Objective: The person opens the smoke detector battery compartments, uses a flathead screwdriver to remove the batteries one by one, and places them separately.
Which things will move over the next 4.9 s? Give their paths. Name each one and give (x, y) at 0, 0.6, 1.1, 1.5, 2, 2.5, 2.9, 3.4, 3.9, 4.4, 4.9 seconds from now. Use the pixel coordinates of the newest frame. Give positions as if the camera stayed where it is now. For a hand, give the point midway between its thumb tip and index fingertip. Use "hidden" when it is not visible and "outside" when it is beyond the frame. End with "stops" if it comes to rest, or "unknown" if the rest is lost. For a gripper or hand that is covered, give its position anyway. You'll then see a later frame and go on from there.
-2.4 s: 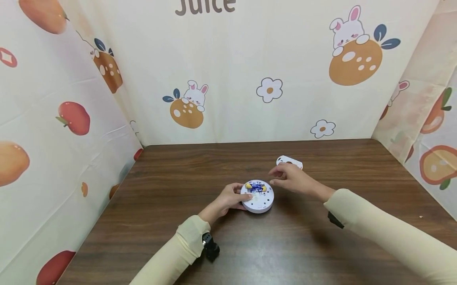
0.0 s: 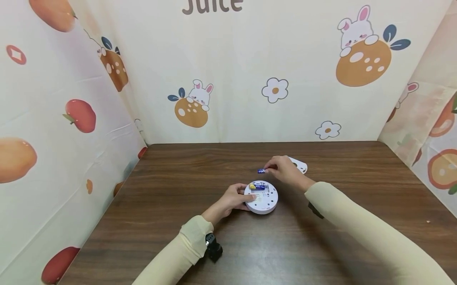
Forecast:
blue and yellow battery: (258, 187) (258, 187) (258, 187) (258, 187) (258, 187) (258, 187) (258, 186) (258, 186) (259, 175) (260, 168) (261, 171)
right hand: (266, 171) (263, 166) (263, 166) (264, 166) (263, 168) (259, 184) (257, 189) (256, 189) (259, 179) (261, 171) (263, 172)

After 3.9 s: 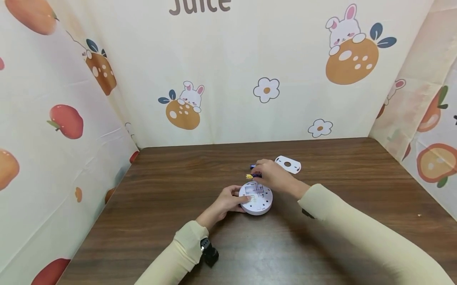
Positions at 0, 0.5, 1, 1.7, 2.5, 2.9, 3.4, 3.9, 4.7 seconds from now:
white oval cover plate: (288, 164) (288, 164) (288, 164) (288, 164) (280, 163) (283, 163) (283, 163) (279, 162) (253, 189)
left hand: (249, 196) (248, 195) (248, 195) (248, 195) (248, 196) (248, 196) (248, 196) (248, 195) (237, 199)
right hand: (253, 180) (255, 171) (257, 172) (258, 172) (278, 164) (284, 162) (284, 166) (280, 166) (256, 194)

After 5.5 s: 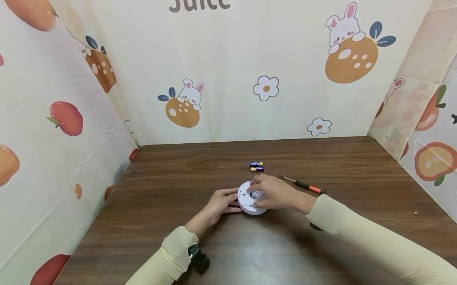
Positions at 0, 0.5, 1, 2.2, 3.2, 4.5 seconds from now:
round white smoke detector: (252, 203) (252, 203) (252, 202) (254, 200) (254, 199) (257, 189)
left hand: (239, 194) (241, 194) (247, 196) (245, 194) (244, 196) (248, 185)
right hand: (251, 201) (251, 200) (253, 200) (260, 199) (263, 192) (267, 183)

